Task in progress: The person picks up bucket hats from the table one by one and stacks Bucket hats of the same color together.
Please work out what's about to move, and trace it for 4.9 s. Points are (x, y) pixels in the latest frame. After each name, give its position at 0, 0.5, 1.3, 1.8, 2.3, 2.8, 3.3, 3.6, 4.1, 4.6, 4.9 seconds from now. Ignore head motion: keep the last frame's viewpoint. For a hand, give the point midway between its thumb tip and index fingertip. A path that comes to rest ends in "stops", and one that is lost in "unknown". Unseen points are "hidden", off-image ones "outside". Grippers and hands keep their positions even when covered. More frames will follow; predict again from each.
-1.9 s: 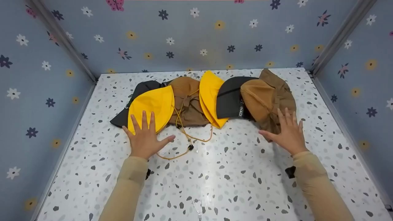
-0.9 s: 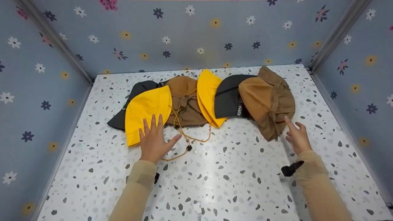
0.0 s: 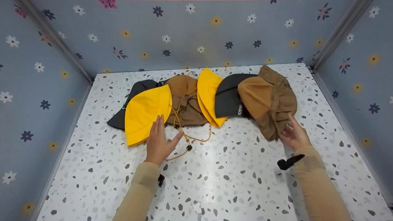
brown bucket hat with bow: (269, 100) (269, 99) (264, 100) (263, 99) (257, 96) (248, 100) (241, 103) (235, 105) (232, 105) (223, 111) (222, 111)
left hand: (168, 120) (170, 121) (179, 124) (183, 122) (190, 120) (206, 114) (210, 113) (212, 113) (206, 112) (200, 114) (199, 115)
right hand: (284, 116) (277, 109) (262, 108) (260, 104) (255, 103) (246, 108) (238, 112) (233, 114) (228, 116) (222, 118) (228, 114)

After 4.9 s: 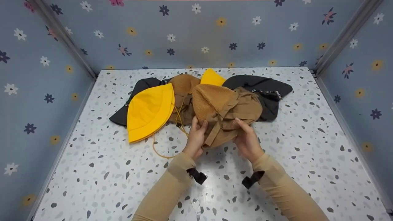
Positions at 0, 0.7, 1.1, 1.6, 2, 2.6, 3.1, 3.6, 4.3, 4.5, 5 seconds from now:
brown bucket hat with bow: (225, 111) (226, 116) (225, 114) (227, 111) (228, 108) (222, 109) (219, 110) (213, 113) stops
left hand: (202, 114) (200, 116) (197, 117) (188, 111) (187, 109) (198, 115) (199, 119) (192, 119) (186, 120) (186, 121) (181, 120)
right hand: (230, 114) (243, 111) (240, 114) (242, 113) (241, 113) (230, 116) (225, 119) (231, 118) (237, 116) (237, 118) (235, 120)

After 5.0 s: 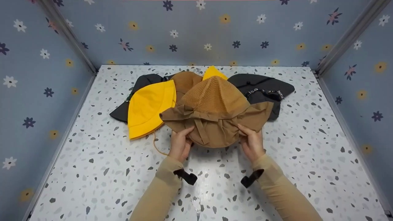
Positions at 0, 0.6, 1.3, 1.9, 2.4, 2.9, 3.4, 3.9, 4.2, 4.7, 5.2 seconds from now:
brown bucket hat with bow: (214, 114) (209, 116) (195, 123) (184, 129) (177, 137) (172, 145) (169, 149) stops
left hand: (183, 118) (157, 118) (139, 124) (128, 122) (121, 128) (120, 137) (117, 143) stops
right hand: (238, 119) (235, 118) (239, 119) (232, 121) (224, 129) (220, 137) (216, 143) (213, 148) (214, 149) (215, 149) (219, 138)

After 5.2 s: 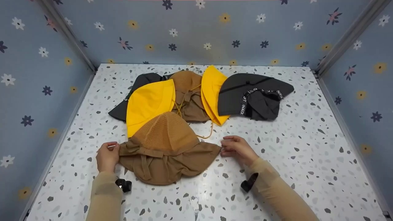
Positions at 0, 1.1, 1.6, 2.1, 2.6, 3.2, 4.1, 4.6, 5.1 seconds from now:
dark grey bucket hat with lettered band: (253, 96) (253, 96) (253, 96) (252, 96) (254, 97) (253, 98) (238, 102) (228, 107) (219, 110)
left hand: (113, 141) (142, 122) (171, 127) (184, 126) (190, 127) (193, 127) (197, 111) (199, 101) (193, 96)
right hand: (218, 138) (239, 118) (238, 112) (237, 109) (237, 106) (246, 108) (237, 110) (232, 115) (228, 119)

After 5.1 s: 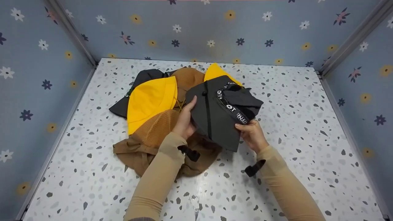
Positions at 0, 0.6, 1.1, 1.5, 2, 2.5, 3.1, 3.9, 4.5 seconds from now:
dark grey bucket hat with lettered band: (222, 110) (218, 103) (212, 96) (210, 97) (214, 100) (218, 104) (224, 106) (231, 110) (235, 113)
left hand: (196, 94) (194, 100) (190, 100) (192, 104) (198, 110) (209, 113) (213, 115) (206, 110) (201, 109)
right hand: (231, 119) (233, 114) (244, 108) (247, 110) (239, 110) (237, 112) (242, 113) (253, 115) (261, 116)

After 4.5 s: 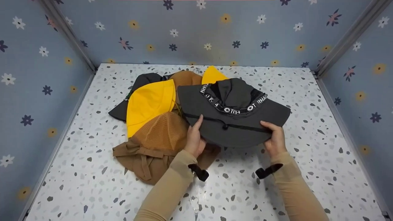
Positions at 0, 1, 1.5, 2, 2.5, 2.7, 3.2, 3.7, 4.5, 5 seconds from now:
dark grey bucket hat with lettered band: (233, 114) (245, 123) (254, 129) (264, 138) (269, 145) (269, 147) (268, 151) (265, 152) stops
left hand: (199, 110) (200, 118) (206, 114) (213, 120) (213, 122) (214, 124) (214, 125) (213, 127) (210, 129) (211, 135)
right hand: (258, 116) (277, 119) (293, 121) (304, 129) (308, 135) (309, 137) (306, 139) (304, 141) (297, 143) (301, 144)

